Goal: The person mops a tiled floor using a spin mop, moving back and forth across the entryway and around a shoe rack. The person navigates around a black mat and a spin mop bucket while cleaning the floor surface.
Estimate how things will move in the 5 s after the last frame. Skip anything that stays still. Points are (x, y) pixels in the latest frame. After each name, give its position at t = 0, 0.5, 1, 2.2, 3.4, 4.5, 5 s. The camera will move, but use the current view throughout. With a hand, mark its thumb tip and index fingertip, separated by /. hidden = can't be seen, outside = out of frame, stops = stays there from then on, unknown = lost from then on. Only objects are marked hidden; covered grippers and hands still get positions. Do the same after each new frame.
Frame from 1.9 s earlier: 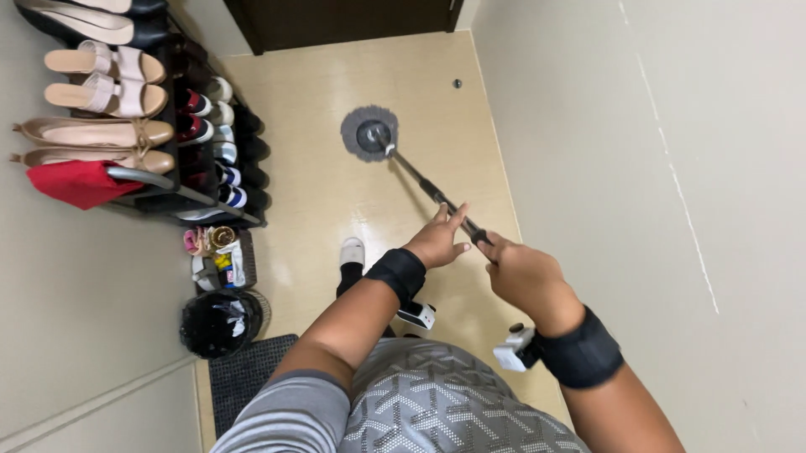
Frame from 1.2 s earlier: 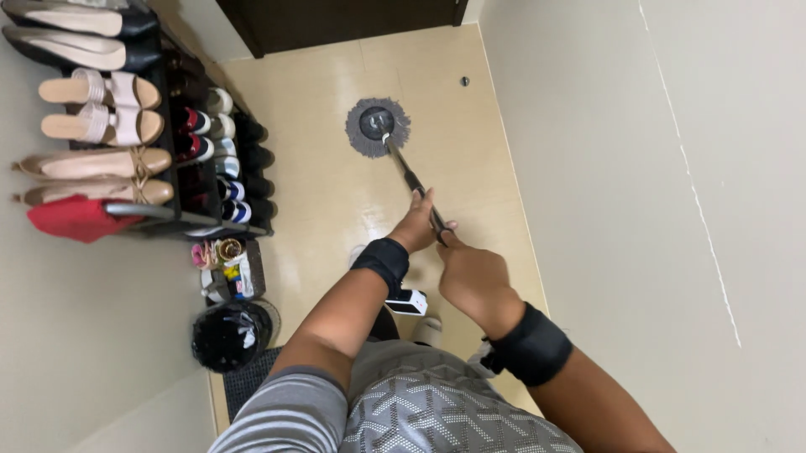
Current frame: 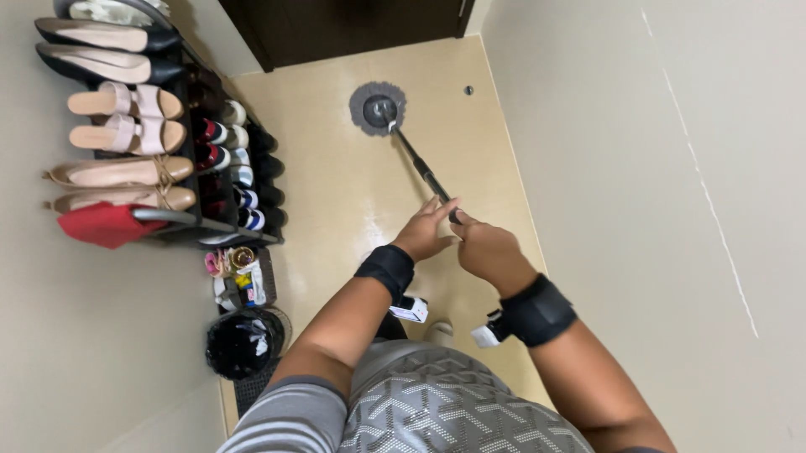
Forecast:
spin mop with round gray head: (419, 165) (432, 196) (399, 124) (477, 181) (427, 70) (489, 156) (483, 146)
left hand: (452, 241)/(459, 198) (468, 250)/(470, 217) (418, 217)/(413, 178) (517, 243)/(520, 206) (437, 173)/(431, 133) (510, 206)/(517, 187) (496, 200)/(494, 198)
right hand: (468, 239)/(453, 224) (479, 282)/(461, 265) (427, 196)/(420, 188) (542, 250)/(529, 238) (446, 143)/(443, 129) (509, 223)/(513, 225) (489, 222)/(489, 225)

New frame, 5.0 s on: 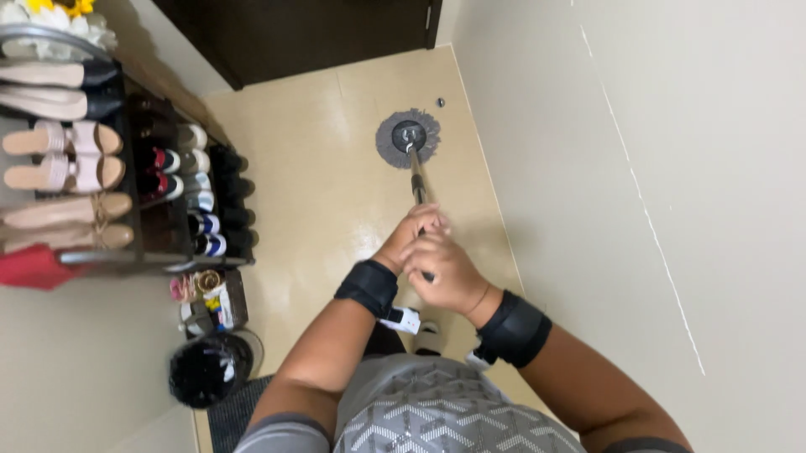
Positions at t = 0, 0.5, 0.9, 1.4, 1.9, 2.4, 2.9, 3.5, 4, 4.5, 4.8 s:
spin mop with round gray head: (417, 182) (416, 90) (392, 58) (401, 70) (433, 118) (456, 153) (440, 115) (437, 64) (468, 95) (485, 113) (478, 80)
left hand: (441, 232)/(440, 230) (418, 191)/(416, 150) (402, 163)/(394, 123) (408, 149)/(416, 123) (451, 198)/(456, 159) (477, 219)/(478, 178) (458, 191)/(454, 148) (454, 143)/(456, 107) (503, 176)/(490, 133) (507, 194)/(497, 152) (495, 172)/(484, 137)
right hand: (413, 267)/(413, 270) (416, 176)/(414, 173) (382, 113)/(374, 101) (399, 137)/(394, 121) (458, 189)/(451, 176) (481, 227)/(476, 215) (452, 193)/(447, 184) (459, 126)/(453, 111) (504, 162)/(503, 150) (512, 189)/(510, 177) (502, 143)/(501, 134)

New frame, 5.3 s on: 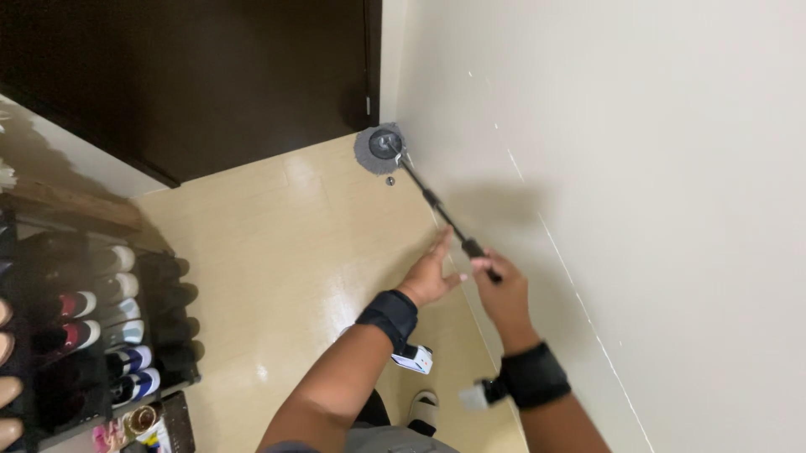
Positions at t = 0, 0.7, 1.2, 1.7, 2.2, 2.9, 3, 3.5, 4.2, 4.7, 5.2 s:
spin mop with round gray head: (431, 198) (418, 188) (462, 231) (486, 309) (465, 311) outside outside (442, 418) (479, 359) (515, 384) (492, 336)
left hand: (464, 276)/(448, 227) (452, 288)/(432, 237) (513, 322)/(504, 264) (538, 349)/(542, 331) (491, 361)/(494, 342) outside outside outside (517, 405)/(509, 394) (559, 442)/(548, 427) (526, 380)/(522, 369)
right hand: (476, 266)/(477, 260) (456, 251)/(452, 244) (529, 302)/(527, 295) (568, 389)/(567, 373) (510, 418)/(507, 408) outside outside outside outside outside outside

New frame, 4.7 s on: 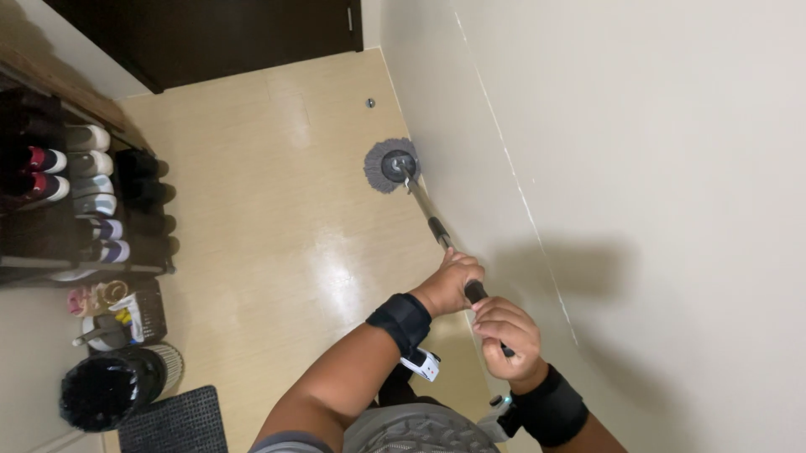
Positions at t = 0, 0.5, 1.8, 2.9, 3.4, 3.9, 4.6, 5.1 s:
spin mop with round gray head: (436, 226) (428, 201) (213, 304) (435, 295) (369, 307) (361, 309) (430, 330) (424, 301)
left hand: (482, 302)/(473, 288) (466, 264)/(462, 253) (304, 308)/(290, 305) (478, 324)/(475, 322) (427, 338)/(422, 332) (422, 331)/(417, 329) (482, 357)/(477, 359) (472, 333)/(467, 331)
right hand: (488, 329)/(479, 329) (476, 289)/(465, 286) (259, 381)/(258, 383) (490, 425)/(490, 433) (436, 444)/(438, 443) (432, 447)/(428, 450) outside (496, 442)/(488, 435)

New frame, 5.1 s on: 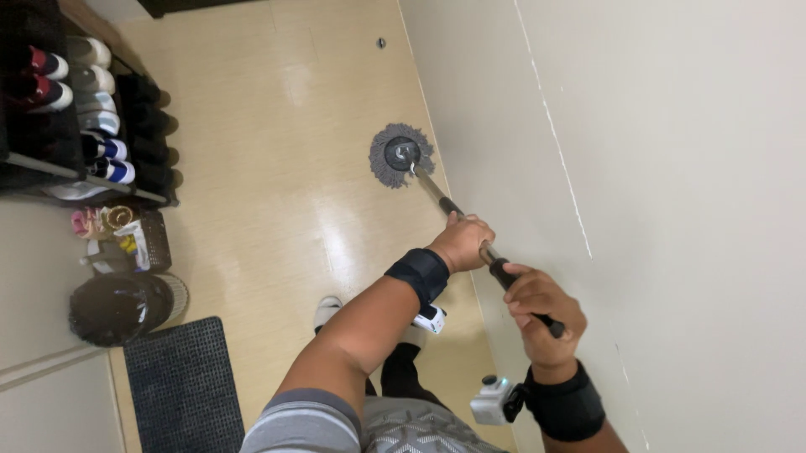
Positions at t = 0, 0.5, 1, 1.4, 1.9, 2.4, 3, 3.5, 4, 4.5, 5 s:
spin mop with round gray head: (448, 206) (431, 207) (428, 222) (410, 174) (430, 206) (418, 215) (391, 172) (388, 203) (386, 182) (372, 246) (295, 314)
left hand: (488, 250)/(483, 249) (457, 263)/(457, 256) (465, 279)/(460, 280) (435, 243)/(430, 203) (472, 280)/(472, 262) (450, 298)/(456, 284) (410, 266)/(425, 233) (434, 286)/(437, 276) (425, 258)/(424, 245) (440, 295)/(429, 288) (390, 331)/(380, 327)
right hand: (522, 316)/(516, 307) (472, 332)/(472, 333) (491, 362)/(495, 363) (453, 274)/(455, 275) (484, 309)/(480, 312) (462, 328)/(457, 328) (416, 272)/(412, 270) (433, 299)/(424, 297) (410, 266)/(411, 269) (427, 330)/(422, 328) (385, 383)/(379, 381)

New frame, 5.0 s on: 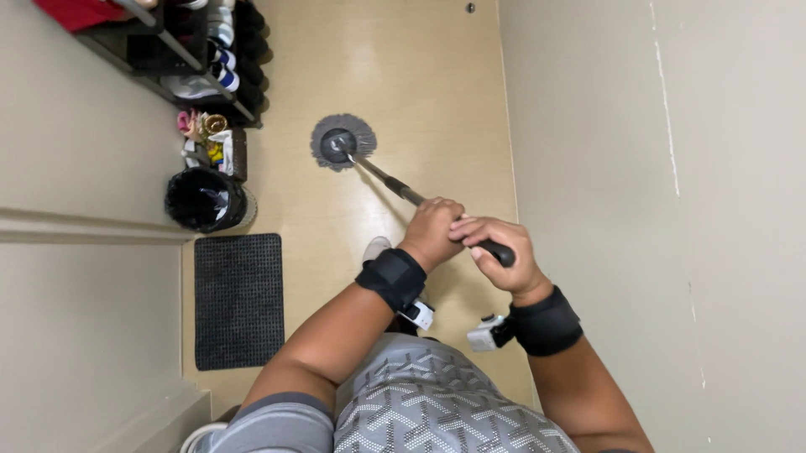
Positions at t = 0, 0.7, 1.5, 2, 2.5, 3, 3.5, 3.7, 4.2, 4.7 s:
spin mop with round gray head: (395, 186) (404, 209) (313, 248) (235, 285) (256, 266) (324, 257) (296, 284) (286, 293) (290, 307) (332, 323)
left hand: (468, 230)/(460, 225) (489, 257)/(485, 248) (397, 301)/(384, 288) (335, 328)/(322, 318) (351, 277)/(338, 280) (403, 294)/(398, 292) (368, 317)/(359, 312) (355, 325)/(349, 323) (348, 335)/(348, 336) (383, 368)/(381, 358)
right hand: (477, 247)/(472, 244) (506, 271)/(493, 279) (348, 352)/(359, 351) (265, 396)/(283, 391) (293, 365)/(308, 369) (383, 365)/(383, 369) (327, 406)/(323, 401) (310, 422)/(305, 416) (303, 444)/(312, 450) outside/(379, 423)

